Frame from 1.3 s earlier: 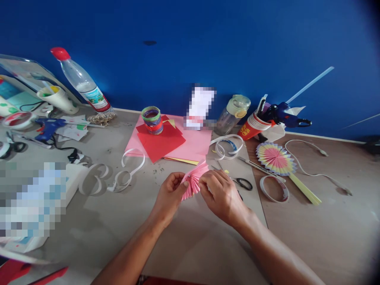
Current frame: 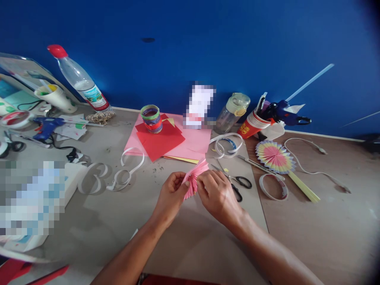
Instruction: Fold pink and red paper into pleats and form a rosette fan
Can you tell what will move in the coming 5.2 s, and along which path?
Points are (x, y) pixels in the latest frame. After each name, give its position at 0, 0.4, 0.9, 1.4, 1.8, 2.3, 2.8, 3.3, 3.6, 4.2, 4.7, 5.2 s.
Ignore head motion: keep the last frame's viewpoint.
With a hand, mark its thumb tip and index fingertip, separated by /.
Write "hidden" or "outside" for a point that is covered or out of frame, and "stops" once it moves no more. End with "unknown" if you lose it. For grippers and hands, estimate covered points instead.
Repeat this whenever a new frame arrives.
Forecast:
pink, red and yellow pleated paper fan: (194, 178) (194, 178) (194, 178) (195, 175) (193, 175) (192, 169) (190, 171) stops
left hand: (192, 179)/(190, 177) (191, 179)/(190, 177) (192, 179)/(190, 177) (194, 183)/(191, 179) (189, 188)/(192, 178) (185, 186)/(193, 179) (185, 184)/(189, 181) (182, 183)/(187, 184) (183, 184)/(187, 188) (185, 184)/(189, 186) (184, 182)/(188, 185) (183, 184)/(187, 188)
right hand: (200, 180)/(199, 187) (201, 179)/(196, 176) (200, 179)/(201, 186) (198, 180)/(198, 188) (195, 180)/(196, 184) (197, 179)/(197, 183) (191, 184)/(191, 183) (188, 187)/(191, 188) (188, 187)/(190, 186) (189, 187)/(192, 187) (189, 185)/(193, 185) (188, 188)/(192, 190)

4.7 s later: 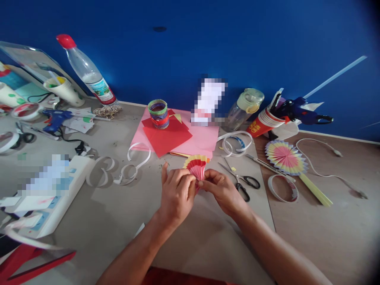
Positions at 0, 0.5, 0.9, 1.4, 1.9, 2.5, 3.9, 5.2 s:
pink, red and yellow pleated paper fan: (197, 169) (197, 170) (197, 169) (197, 168) (196, 169) (197, 174) (204, 187) (203, 196)
right hand: (197, 182)/(200, 182) (196, 185)/(200, 187) (197, 182)/(201, 184) (199, 181)/(202, 183) (196, 183)/(199, 184) (197, 181)/(202, 185) (203, 181)/(208, 185) (206, 190)/(205, 192)

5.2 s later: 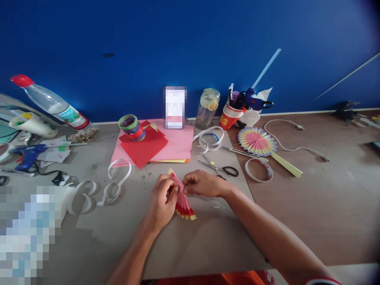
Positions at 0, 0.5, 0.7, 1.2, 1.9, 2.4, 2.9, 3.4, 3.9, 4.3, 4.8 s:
pink, red and yellow pleated paper fan: (182, 198) (186, 205) (180, 207) (184, 210) (180, 209) (176, 207) (173, 207) (172, 204) (175, 201) (178, 187) (179, 194)
left hand: (174, 187)/(178, 191) (171, 186)/(171, 191) (169, 186)/(168, 190) (170, 188)/(169, 192) (176, 192)/(180, 196) (175, 193)/(181, 190) (153, 176)/(158, 181) (177, 185)/(175, 182) (175, 190)/(175, 194) (171, 191)/(173, 193) (173, 187)/(174, 190)
right hand: (185, 191)/(185, 193) (182, 187)/(189, 193) (188, 182)/(192, 188) (182, 190)/(181, 196) (188, 187)/(183, 190) (184, 191)/(184, 193) (184, 190)/(183, 193) (183, 188)/(182, 194) (184, 189)/(182, 193) (182, 182)/(179, 185) (180, 184)/(180, 189)

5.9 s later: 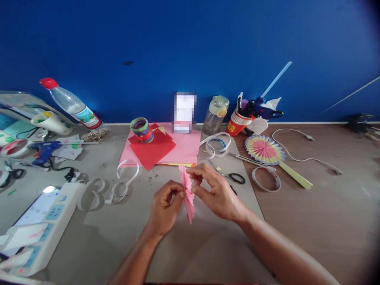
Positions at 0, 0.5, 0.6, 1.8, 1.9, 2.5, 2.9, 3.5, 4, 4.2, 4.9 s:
pink, red and yellow pleated paper fan: (188, 194) (193, 210) (191, 212) (188, 210) (188, 205) (184, 200) (187, 193) (187, 187) (181, 181) (180, 180) (183, 184)
left hand: (182, 192)/(184, 195) (184, 191)/(181, 194) (184, 191)/(180, 194) (180, 197)/(187, 196) (178, 196)/(184, 194) (176, 195)/(176, 193) (175, 188)/(180, 185) (178, 186)/(180, 190) (177, 183)/(179, 188) (177, 182)/(178, 186) (188, 191)/(182, 178)
right hand: (191, 190)/(184, 178) (188, 196)/(186, 203) (187, 201)/(186, 208) (191, 191)/(189, 195) (193, 185)/(193, 191) (192, 182)/(192, 186) (194, 180)/(193, 185) (191, 178)/(192, 183) (189, 184)/(183, 174) (192, 177)/(186, 171) (192, 179)/(181, 176)

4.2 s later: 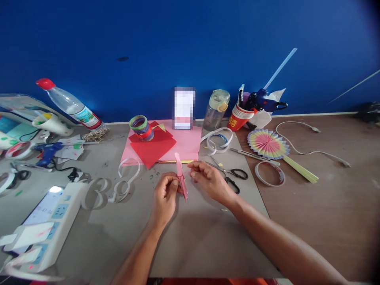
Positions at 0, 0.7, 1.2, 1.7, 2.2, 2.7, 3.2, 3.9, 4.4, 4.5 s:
pink, red and yellow pleated paper fan: (181, 177) (184, 181) (190, 181) (192, 192) (190, 185) (182, 186) (180, 187) (180, 190) stops
left hand: (178, 179)/(180, 183) (189, 188)/(183, 175) (182, 184)/(183, 181) (185, 190)/(190, 188) (186, 187)/(186, 184) (181, 180)/(181, 179) (176, 181)/(182, 177) (182, 181)/(183, 182) stops
right hand: (193, 173)/(187, 168) (193, 176)/(183, 173) (201, 171)/(192, 165) (195, 181)/(191, 187) (197, 180)/(188, 175) (191, 186)/(182, 178) (185, 189)/(179, 173) (187, 187)/(179, 177) (187, 186)/(184, 187) (189, 186)/(186, 189)

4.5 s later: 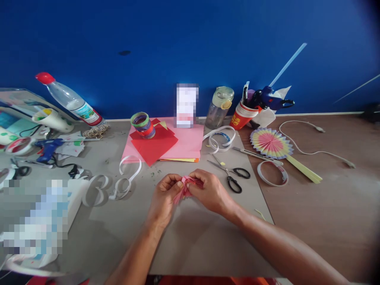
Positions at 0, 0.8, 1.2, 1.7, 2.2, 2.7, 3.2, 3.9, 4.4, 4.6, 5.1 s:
pink, red and yellow pleated paper fan: (185, 188) (184, 194) (184, 195) (185, 196) (183, 196) (182, 197) (181, 196) (188, 192) stops
left hand: (185, 181)/(182, 181) (187, 185)/(185, 188) (188, 186)/(184, 189) (187, 188)/(186, 192) (184, 184)/(183, 186) (186, 185)/(185, 188) (186, 184)/(184, 185) (188, 183)/(185, 180) (188, 182)/(176, 173) (188, 182)/(177, 176) (190, 183)/(185, 185)
right hand: (190, 184)/(188, 187) (191, 186)/(193, 189) (194, 185)/(195, 190) (193, 184)/(192, 186) (192, 182)/(189, 183) (193, 181)/(190, 183) (192, 178)/(189, 180) (194, 180)/(193, 182) stops

